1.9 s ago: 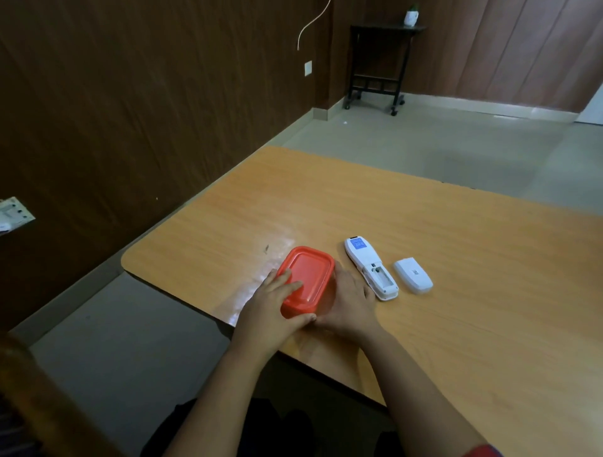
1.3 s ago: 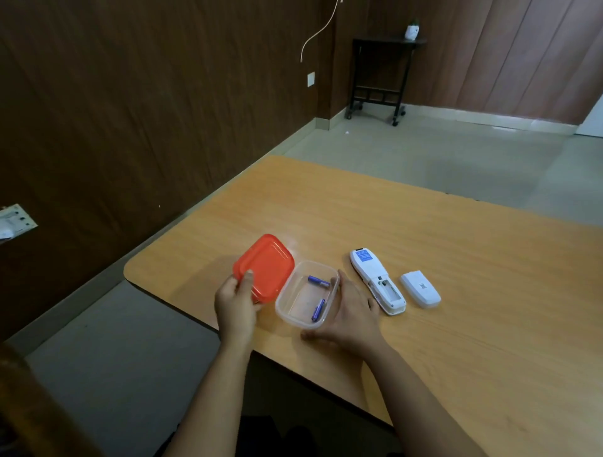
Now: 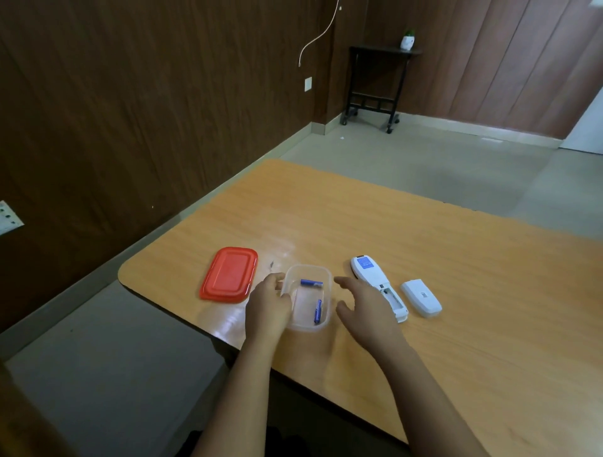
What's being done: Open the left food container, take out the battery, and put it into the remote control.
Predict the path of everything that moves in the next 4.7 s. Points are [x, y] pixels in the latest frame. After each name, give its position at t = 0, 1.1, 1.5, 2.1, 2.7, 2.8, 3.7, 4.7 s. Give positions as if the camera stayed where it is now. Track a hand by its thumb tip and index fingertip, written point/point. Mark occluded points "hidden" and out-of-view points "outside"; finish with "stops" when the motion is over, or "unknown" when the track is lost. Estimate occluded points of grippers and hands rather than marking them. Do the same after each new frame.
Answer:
blue battery: [311, 283] hidden hidden [443, 321] [456, 301] [453, 299] [388, 313] [346, 284]
white remote control: [379, 285] [379, 285] [379, 283] [385, 288] [381, 285] [383, 281] [379, 285] [340, 266]
left hand: [285, 291]/[286, 274] [328, 268]/[333, 253] [368, 298]/[371, 290] [380, 290]/[391, 280] [378, 290]/[391, 272] [380, 287]/[393, 269] [376, 292]/[388, 274] [336, 268]/[346, 255]
right hand: [340, 300]/[335, 272] [426, 299]/[415, 292] [383, 305]/[394, 301] [450, 318]/[433, 308] [463, 306]/[431, 289] [458, 299]/[435, 289] [396, 309]/[385, 295] [411, 317]/[390, 295]

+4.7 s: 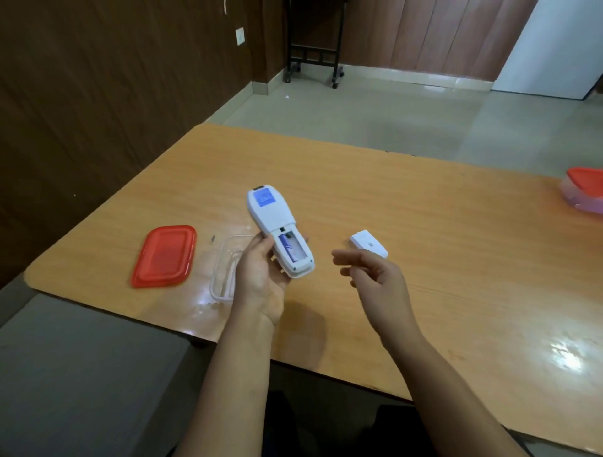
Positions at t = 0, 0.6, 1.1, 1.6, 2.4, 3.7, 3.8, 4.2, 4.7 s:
blue battery: [287, 248] [206, 247] [205, 244] [208, 243] [271, 255] [299, 250] [301, 250] stops
blue battery: [257, 285] [257, 285] [257, 285] [258, 293] [322, 252] [330, 248] [327, 248] [322, 254] [310, 248]
white remote control: [280, 230] [192, 229] [189, 228] [193, 227] [264, 232] [291, 224] [292, 224] [294, 223] [294, 229]
left hand: [274, 233]/[284, 218] [190, 236]/[192, 219] [187, 234]/[190, 216] [190, 233]/[193, 215] [257, 235]/[268, 217] [286, 229]/[294, 210] [288, 230]/[294, 210] [296, 236]/[297, 212] [293, 237]/[301, 219]
right hand: [354, 270]/[331, 251] [255, 276]/[249, 257] [243, 285]/[256, 267] [247, 271]/[262, 259] [320, 263]/[322, 249] [328, 255]/[323, 237] [328, 255]/[322, 241] [319, 256]/[314, 247] [315, 261]/[310, 250]

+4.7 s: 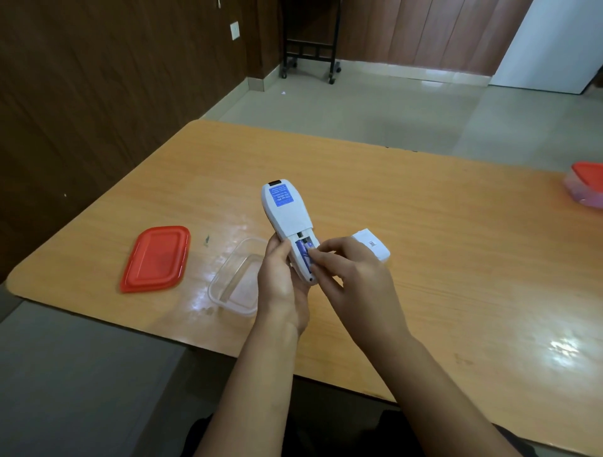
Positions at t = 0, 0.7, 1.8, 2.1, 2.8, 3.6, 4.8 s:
blue battery: [303, 253] [304, 258] [309, 266] [307, 264] hidden hidden hidden
blue battery: [310, 250] [313, 256] [316, 264] [314, 262] hidden hidden hidden
white remote control: [292, 229] [298, 233] [301, 245] [299, 245] [311, 241] [311, 241] [319, 244]
white battery cover: [372, 244] [372, 244] [372, 244] [358, 244] [340, 268] [332, 265] [333, 268]
left hand: [291, 238]/[299, 218] [285, 234]/[302, 228] [295, 246]/[310, 236] [292, 244]/[307, 234] [300, 236]/[328, 234] [297, 240]/[324, 234] [329, 244]/[330, 229]
right hand: [315, 264]/[310, 252] [319, 273]/[321, 247] [374, 240]/[395, 219] [355, 250]/[369, 224] [328, 284]/[329, 248] [324, 281]/[326, 246] [339, 282]/[331, 279]

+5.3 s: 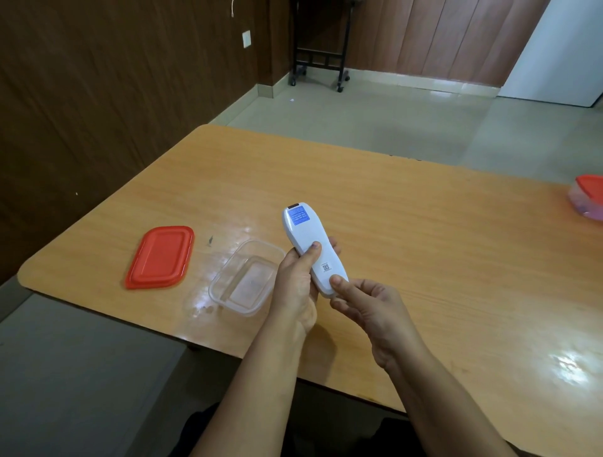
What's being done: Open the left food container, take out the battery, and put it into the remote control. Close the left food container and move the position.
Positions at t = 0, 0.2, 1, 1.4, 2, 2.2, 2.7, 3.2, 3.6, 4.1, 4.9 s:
red container lid: [161, 257] [161, 257] [161, 257] [161, 257] [161, 257] [158, 256] [161, 220] [283, 252] [285, 269] [273, 280] [272, 282]
clear plastic food container: [247, 278] [247, 278] [247, 278] [247, 278] [247, 278] [247, 278] [247, 278] [247, 278] [239, 282] [273, 300] [273, 304]
white remote control: [316, 249] [319, 245] [395, 253] [382, 260] stops
left hand: [319, 244]/[323, 233] [323, 242]/[327, 232] [311, 237]/[340, 240] [316, 239]/[339, 238] [186, 260]/[147, 239] [195, 274]/[151, 257] [143, 245]/[158, 253] [212, 261]/[196, 258] [217, 268]/[233, 262] [244, 270]/[244, 265] [228, 257]/[228, 272]
right hand: [329, 277]/[330, 285] [334, 278]/[333, 286] [409, 259]/[386, 265] [399, 274]/[394, 273] [281, 277]/[283, 273] [278, 279]/[280, 276] [296, 266]/[295, 267] [317, 251]/[317, 236] [320, 259]/[315, 247] [315, 252]/[318, 265] [308, 258]/[302, 268]

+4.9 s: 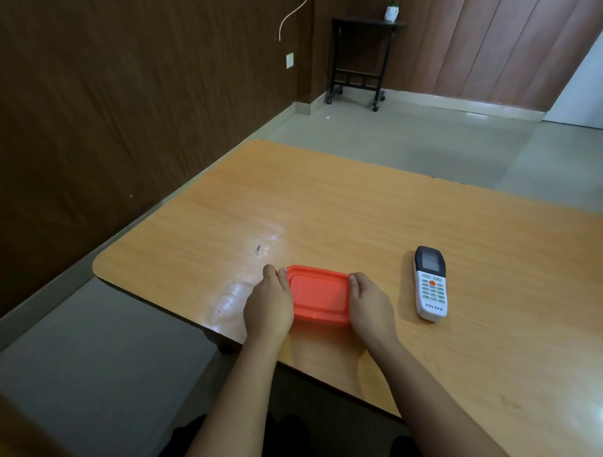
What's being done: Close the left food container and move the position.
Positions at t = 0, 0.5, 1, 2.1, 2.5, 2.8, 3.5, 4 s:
red container lid: [318, 293] [309, 280] [270, 270] [158, 237] stops
clear plastic food container: [318, 315] [309, 306] [275, 290] [168, 255] [161, 256] stops
white remote control: [432, 282] [432, 282] [432, 282] [432, 282] [432, 282] [432, 282] [425, 260] [428, 260]
left hand: [278, 265]/[276, 280] [266, 255]/[266, 265] [282, 293]/[237, 254] [174, 266]/[127, 232] [266, 243]/[265, 233] [369, 290]/[364, 268] [390, 302]/[379, 270] [393, 286]/[385, 267]
right hand: [354, 273]/[346, 282] [348, 257]/[337, 256] [318, 289]/[308, 283] [302, 306]/[296, 293] [346, 288]/[340, 280] [431, 288]/[446, 271] [408, 272]/[431, 256] [427, 269]/[447, 259]

